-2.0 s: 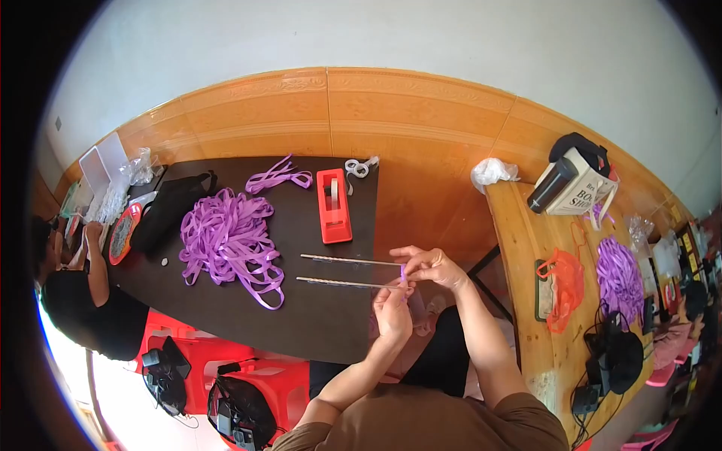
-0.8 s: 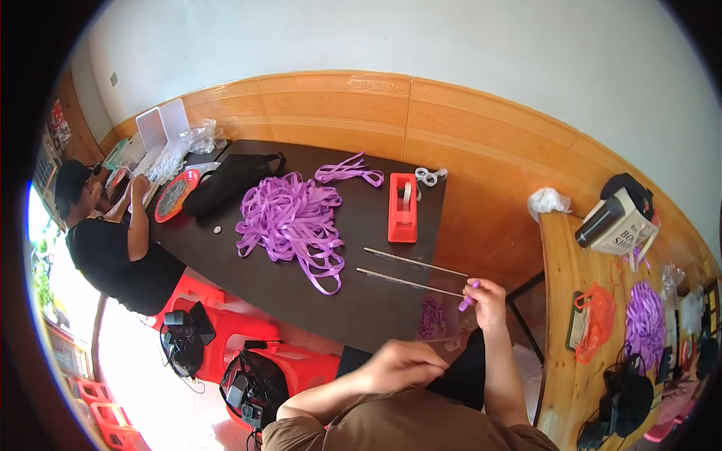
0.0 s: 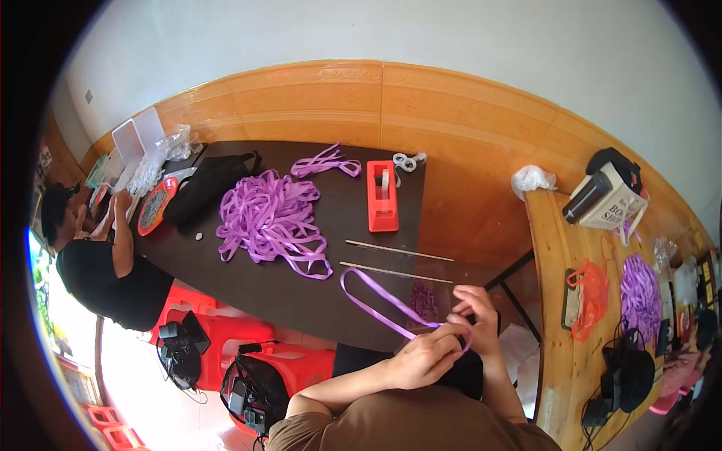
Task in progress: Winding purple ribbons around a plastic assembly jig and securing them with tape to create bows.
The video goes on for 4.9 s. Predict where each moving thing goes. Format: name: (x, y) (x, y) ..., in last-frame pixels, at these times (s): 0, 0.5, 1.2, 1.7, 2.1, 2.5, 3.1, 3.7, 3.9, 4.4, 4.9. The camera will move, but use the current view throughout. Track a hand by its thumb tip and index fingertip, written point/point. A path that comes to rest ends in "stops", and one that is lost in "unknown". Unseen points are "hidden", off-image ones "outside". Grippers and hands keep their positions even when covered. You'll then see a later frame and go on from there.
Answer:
purple ribbon: (389, 307) (458, 313) (460, 298) (440, 264) (433, 272) (425, 289) (424, 300) (429, 318) (430, 316) (445, 289) (444, 288)
left hand: (459, 355)/(457, 351) (441, 361)/(446, 357) (455, 311)/(458, 310) (438, 278)/(441, 274) (436, 287)/(440, 287) (427, 306)/(432, 304) (421, 326)/(420, 325) (433, 305)/(436, 301) (434, 307)/(440, 306) (443, 301)/(450, 301) (440, 293)/(452, 294)
right hand: (454, 317)/(456, 296) (480, 303)/(484, 301) (470, 294)/(468, 287) (445, 253)/(441, 244) (430, 295)/(428, 288) (415, 328)/(412, 328) (416, 349)/(417, 350) (413, 377)/(406, 374) (414, 376)/(407, 373) (465, 312)/(467, 304) (447, 284)/(447, 280)

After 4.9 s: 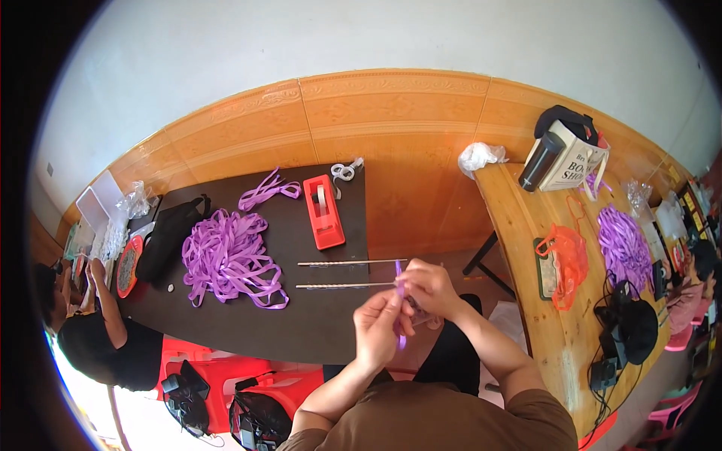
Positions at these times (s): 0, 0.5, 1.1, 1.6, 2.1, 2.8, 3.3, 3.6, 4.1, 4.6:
purple ribbon: (400, 291) (387, 238) (393, 242) (394, 248) (399, 276) (400, 288) stops
left hand: (394, 297)/(408, 296) (420, 327)/(425, 319) (397, 278)/(395, 266) (394, 269)/(387, 254) (400, 274)/(405, 272) (400, 289)/(407, 286) (405, 304)/(406, 293) (402, 312)/(408, 309) (405, 323)/(412, 329) (399, 333)/(411, 339)
right hand: (405, 285)/(404, 281) (394, 239)/(393, 245) (394, 238)/(394, 246) (396, 247)/(395, 252) (405, 306)/(404, 311) (405, 329)/(409, 321) (399, 352)/(397, 343) (401, 356)/(397, 343) (413, 317)/(401, 305) (402, 314)/(398, 302)

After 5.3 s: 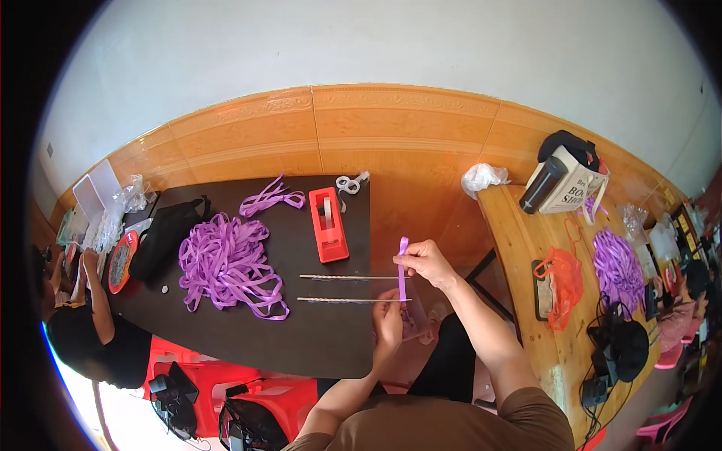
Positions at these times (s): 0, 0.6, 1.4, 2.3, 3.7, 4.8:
purple ribbon: (402, 271) (401, 289) (400, 291) (400, 293) (399, 298) (403, 282)
left hand: (398, 296)/(400, 291) (401, 285)/(401, 276) (396, 300)/(403, 294) (392, 309)/(402, 302) (386, 301)/(406, 299) (393, 307)/(408, 304)
right hand: (396, 260)/(397, 264) (402, 286)/(396, 281) (403, 316)/(405, 309) (402, 314)/(403, 316) (330, 227)/(337, 238) (335, 244)/(342, 253)

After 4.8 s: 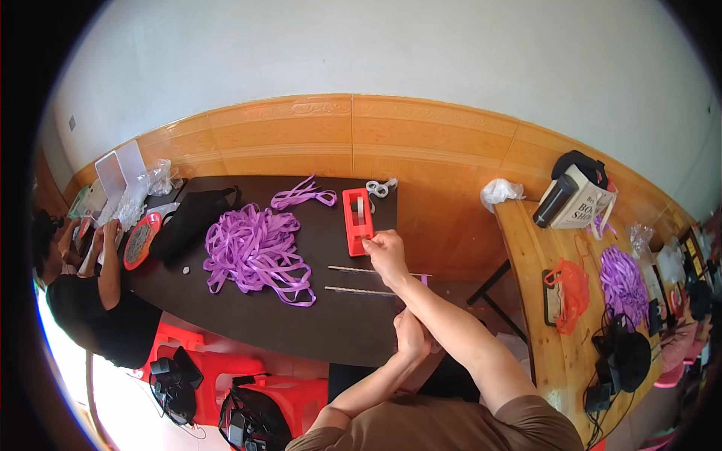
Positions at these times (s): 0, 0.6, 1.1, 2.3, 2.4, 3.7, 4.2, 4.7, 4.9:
left hand: (413, 304)/(427, 301) (403, 295)/(424, 298) (404, 292)/(417, 303) (417, 284)/(414, 298) (417, 285)/(413, 298) (419, 293)/(418, 301) stops
right hand: (363, 241)/(369, 250) (431, 280)/(434, 285) (423, 287)/(432, 287) (409, 265)/(434, 279) (413, 263)/(438, 277) (417, 291)/(416, 290) (421, 273)/(416, 272) (419, 287)/(417, 287) (416, 289)/(416, 287)

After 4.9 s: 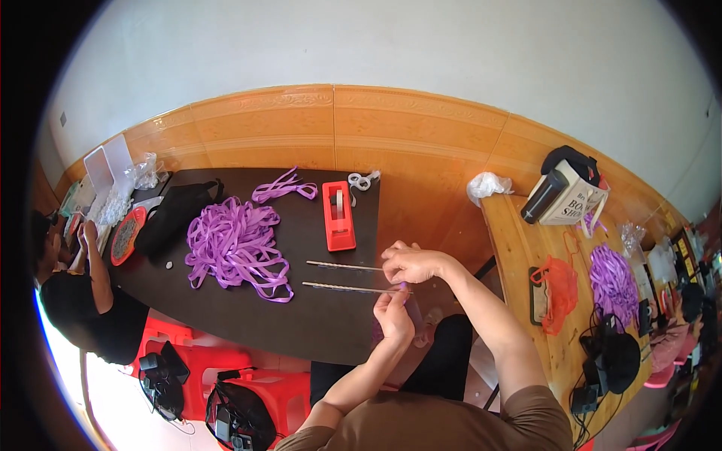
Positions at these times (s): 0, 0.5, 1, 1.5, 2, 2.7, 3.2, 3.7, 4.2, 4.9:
purple ribbon: hidden hidden hidden hidden hidden hidden hidden (274, 282) (368, 321) (439, 334)
left hand: (404, 289)/(404, 295) (403, 289)/(404, 293) (401, 291)/(402, 292) (403, 290)/(403, 291) (403, 290)/(403, 291) (402, 292)/(401, 294) (440, 368)/(443, 368) (308, 308)/(305, 305) (398, 321)/(402, 323) (424, 327)/(430, 332)
right hand: (397, 285)/(398, 283) (401, 279)/(404, 282) (409, 268)/(401, 252) (402, 285)/(396, 281) (407, 284)/(404, 283) (410, 278)/(406, 258) (418, 274)/(416, 271) (429, 287)/(429, 281) (425, 324)/(420, 312) (445, 315)/(438, 311)

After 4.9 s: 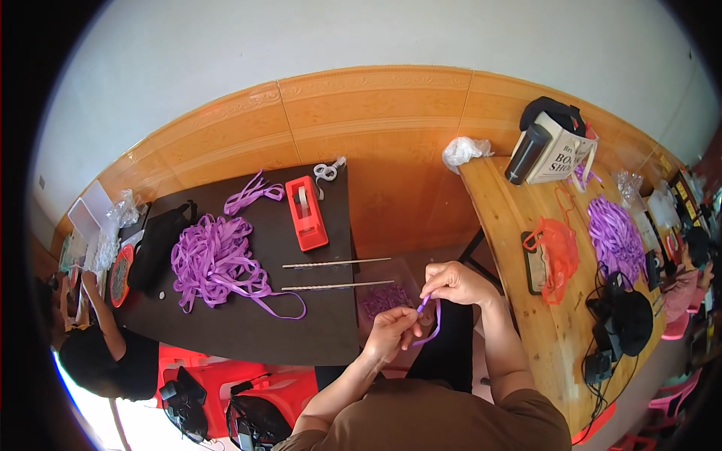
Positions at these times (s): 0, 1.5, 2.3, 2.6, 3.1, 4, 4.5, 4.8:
purple ribbon: (430, 319) (383, 270) (384, 294) (384, 297) stops
left hand: (413, 314)/(420, 318) (385, 280)/(385, 274) (389, 314)/(389, 312) (390, 337)/(389, 339) (389, 342)/(388, 341) (388, 349)/(387, 344) (387, 353)/(385, 349) (388, 352)/(385, 350)
right hand: (432, 299)/(424, 296) (386, 280)/(383, 276) (392, 338)/(389, 337) (389, 335)/(387, 335) (388, 332)/(388, 329) (390, 347)/(387, 345) (393, 344)/(388, 342) (393, 338)/(389, 335)

